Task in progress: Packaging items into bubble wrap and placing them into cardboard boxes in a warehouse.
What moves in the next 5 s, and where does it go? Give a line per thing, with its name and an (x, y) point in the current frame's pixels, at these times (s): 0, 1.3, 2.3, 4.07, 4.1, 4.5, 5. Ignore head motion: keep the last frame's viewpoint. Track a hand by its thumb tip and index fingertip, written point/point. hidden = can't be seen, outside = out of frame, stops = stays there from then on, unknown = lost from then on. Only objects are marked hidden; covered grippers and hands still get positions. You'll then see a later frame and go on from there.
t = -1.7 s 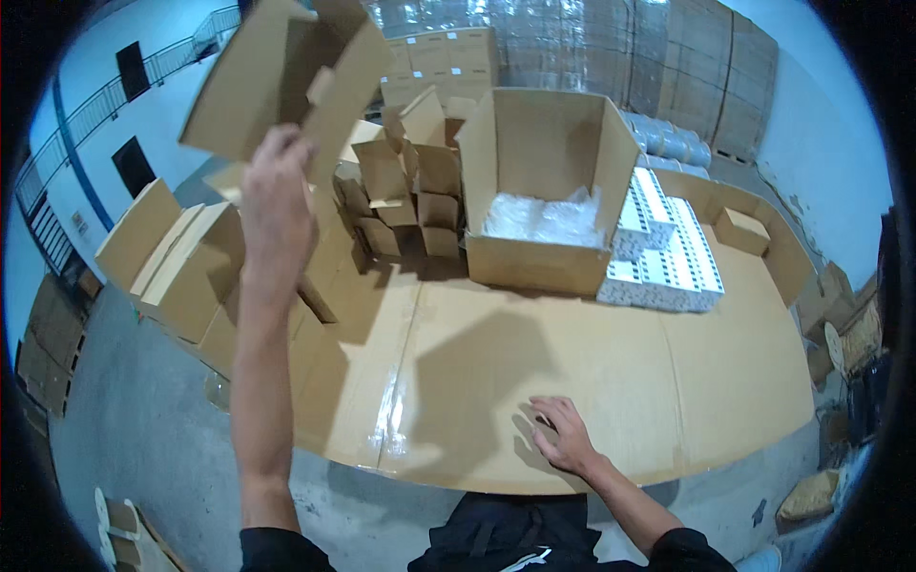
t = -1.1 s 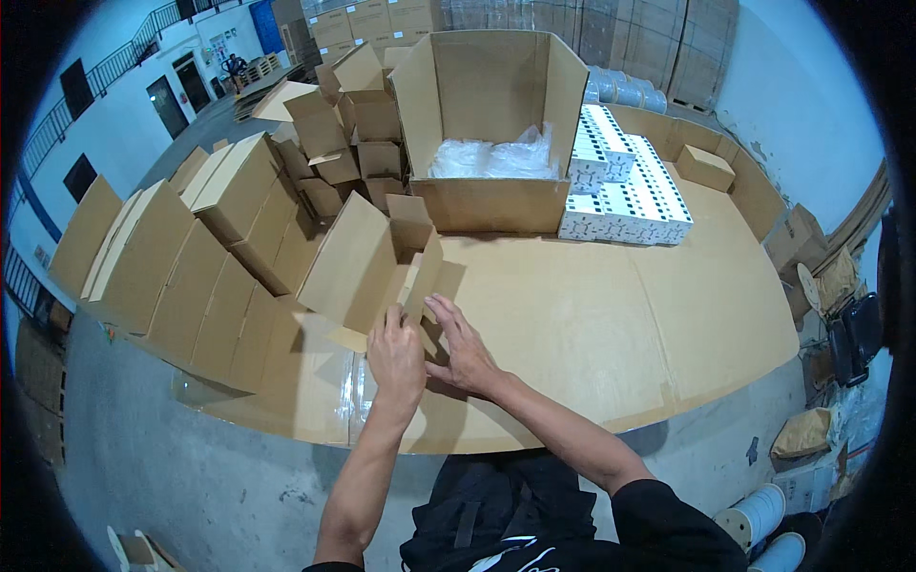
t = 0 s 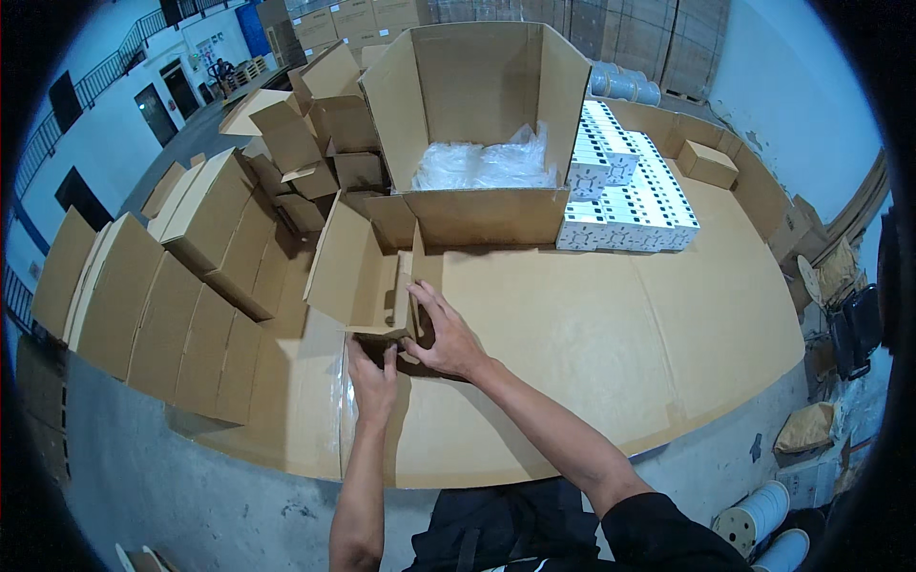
white square terminal box: hidden (625, 169) (622, 164) (506, 270) stops
left hand: (392, 347)/(362, 324) (492, 318)/(492, 298) (493, 315)/(494, 298) (484, 286)/(478, 261) (483, 287)/(477, 261) (478, 277)/(463, 247) (456, 124)/(456, 120)

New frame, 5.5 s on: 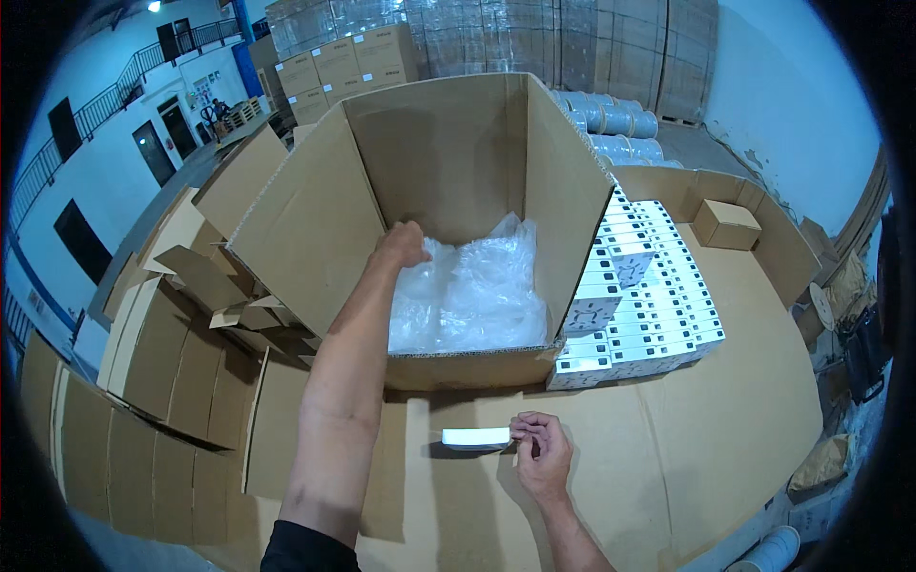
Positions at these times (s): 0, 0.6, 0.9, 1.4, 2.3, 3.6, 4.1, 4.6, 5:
clear bubble wrap pouch: hidden (428, 232) (419, 209) (409, 309) (498, 468) (501, 453) (493, 486) (484, 476) (473, 474)
left hand: (427, 262)/(413, 246) (415, 227)/(406, 228) (412, 214)/(404, 213) (451, 336)/(436, 324) (463, 462)/(453, 455) (471, 477)/(469, 449) (456, 460)/(460, 451) (445, 463)/(449, 466) (426, 458)/(434, 460)
right hand: (525, 435)/(525, 420) (524, 434)/(524, 421) (526, 433)/(525, 421) (536, 422)/(541, 411) (525, 457)/(520, 438) (530, 464)/(535, 445) (503, 483)/(503, 456) (544, 437)/(532, 443) (506, 455)/(510, 462)

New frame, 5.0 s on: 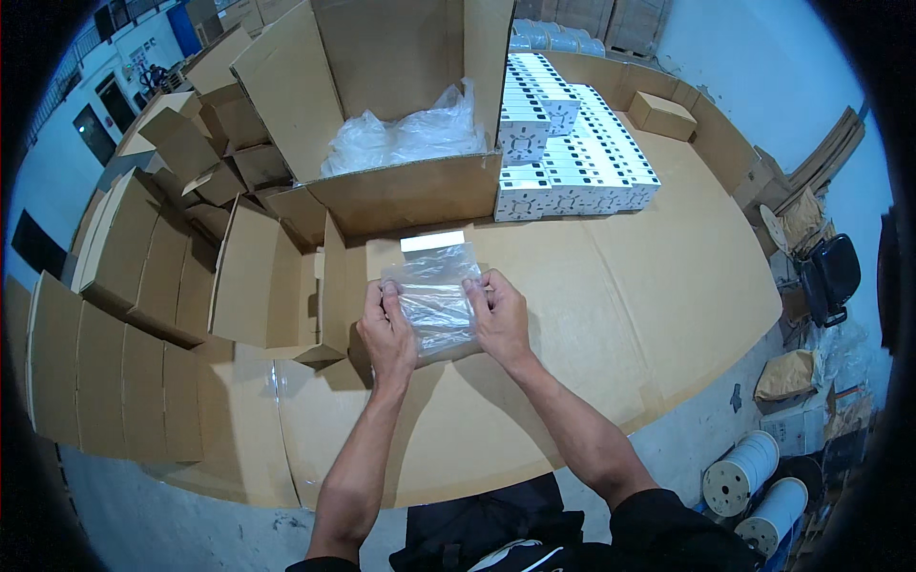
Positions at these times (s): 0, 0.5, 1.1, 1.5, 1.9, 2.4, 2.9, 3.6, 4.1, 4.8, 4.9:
white square terminal box: (434, 252) (434, 252) (434, 252) (434, 252) (434, 252) (434, 252) (434, 252) (434, 252) (432, 252) (455, 206) (453, 207)
clear bubble wrap pouch: (435, 303) (439, 320) (447, 310) (454, 307) (448, 311) (444, 311) (439, 310) (438, 308) (435, 300) stops
left hand: (387, 283)/(395, 292) (393, 282)/(399, 290) (406, 290)/(414, 295) (416, 298)/(423, 312) (455, 319)/(436, 296) (451, 326)/(434, 300) (443, 318)/(429, 303) (449, 333)/(430, 301) (442, 326)/(423, 297) stops
right hand: (465, 283)/(470, 294) (478, 272)/(474, 290) (491, 269)/(485, 279) (494, 265)/(494, 274) (476, 272)/(473, 283) (457, 281)/(453, 261) (455, 294)/(457, 287) (445, 299)/(427, 282) (472, 253)/(460, 223) (485, 228)/(497, 219) (484, 229)/(496, 219)

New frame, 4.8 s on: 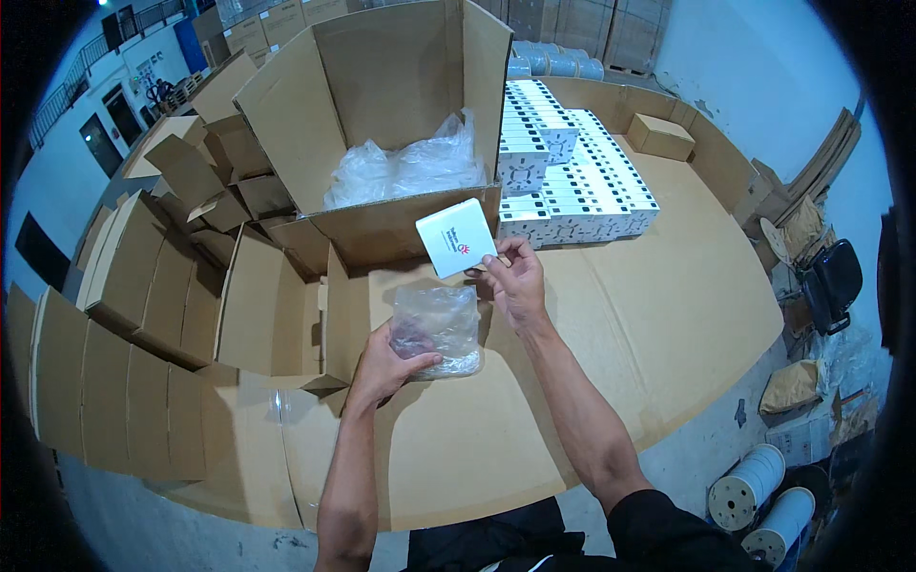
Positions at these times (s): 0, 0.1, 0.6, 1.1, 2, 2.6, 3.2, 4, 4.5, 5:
white square terminal box: (457, 237) (454, 239) (441, 257) (449, 270) (432, 308) (421, 304) (424, 308) stops
clear bubble wrap pouch: (437, 330) (438, 331) (434, 327) (431, 325) (433, 327) (424, 320) (421, 307) stops
left hand: (442, 359)/(426, 328) (443, 360)/(427, 329) (436, 351)/(421, 325) (432, 346)/(415, 321) (422, 319)/(419, 312) (406, 302)/(406, 297) (381, 296)/(388, 283) (402, 306)/(401, 303) (397, 301)/(387, 314) (398, 301)/(388, 309)
right hand: (485, 259)/(497, 250) (484, 260)/(497, 250) (478, 270)/(487, 256) (484, 270)/(495, 261) (458, 285)/(464, 276) (457, 282)/(451, 279) (461, 281)/(454, 271) (445, 298)/(453, 305) (447, 291)/(450, 281) (446, 307)/(435, 296)

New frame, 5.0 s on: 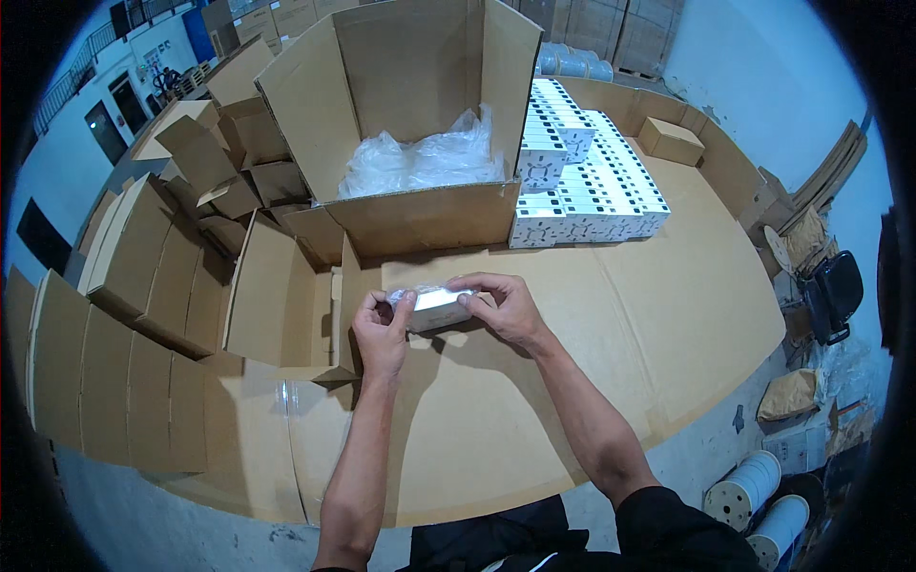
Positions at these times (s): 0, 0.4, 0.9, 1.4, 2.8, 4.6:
white square terminal box: (437, 309) (437, 307) (436, 305) (433, 307) (323, 236) (323, 249)
clear bubble wrap pouch: (434, 306) (435, 304) (435, 303) (433, 305) (320, 233) (322, 246)
left hand: (411, 294)/(400, 302) (409, 296)/(393, 283) (430, 308)/(424, 288) (433, 317)/(422, 293) (421, 436)/(412, 414) (435, 321)/(435, 298)
right hand: (460, 301)/(449, 290) (458, 297)/(451, 282) (464, 298)/(456, 279) (456, 304)/(447, 288) (355, 232)/(337, 213) (585, 158)/(589, 131)

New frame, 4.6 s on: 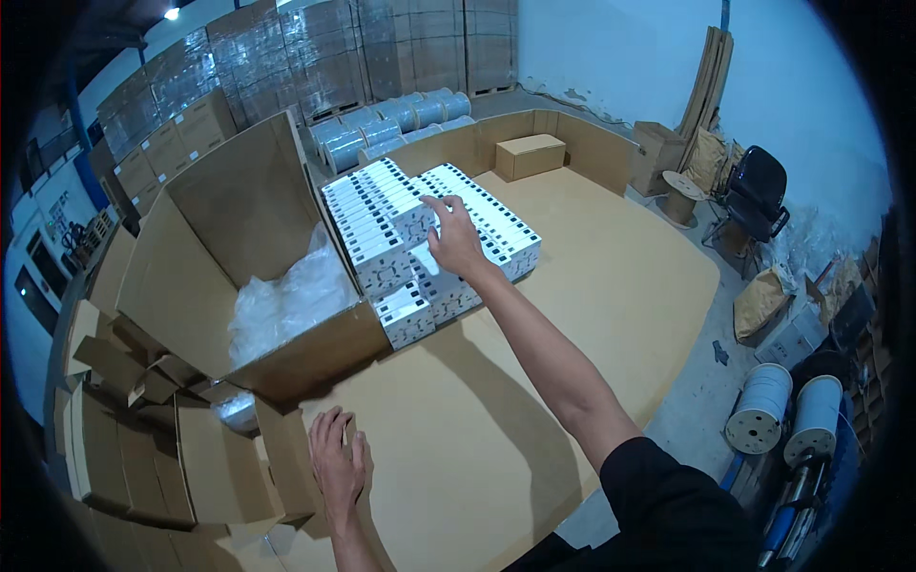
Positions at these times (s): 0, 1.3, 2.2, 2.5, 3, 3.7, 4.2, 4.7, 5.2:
white square terminal box: (417, 223) (388, 377) (327, 397) (336, 403) stops
clear bubble wrap pouch: hidden hidden hidden hidden hidden hidden (278, 293) (253, 260) (332, 395)
left hand: (358, 438)/(349, 419) (342, 432)/(330, 414) (330, 417)/(318, 405) (338, 421)/(319, 406) (344, 420)/(317, 407) (252, 293)/(252, 293) (283, 290)/(264, 295) (263, 272)/(250, 273) (353, 404)/(327, 409)
right hand: (433, 230)/(427, 201) (415, 366)/(402, 348) (370, 397)/(367, 389) (376, 395)/(377, 381) (388, 397)/(376, 377) (407, 389)/(395, 376) (402, 395)/(393, 389) (405, 397)/(395, 389) (405, 384)/(401, 377)

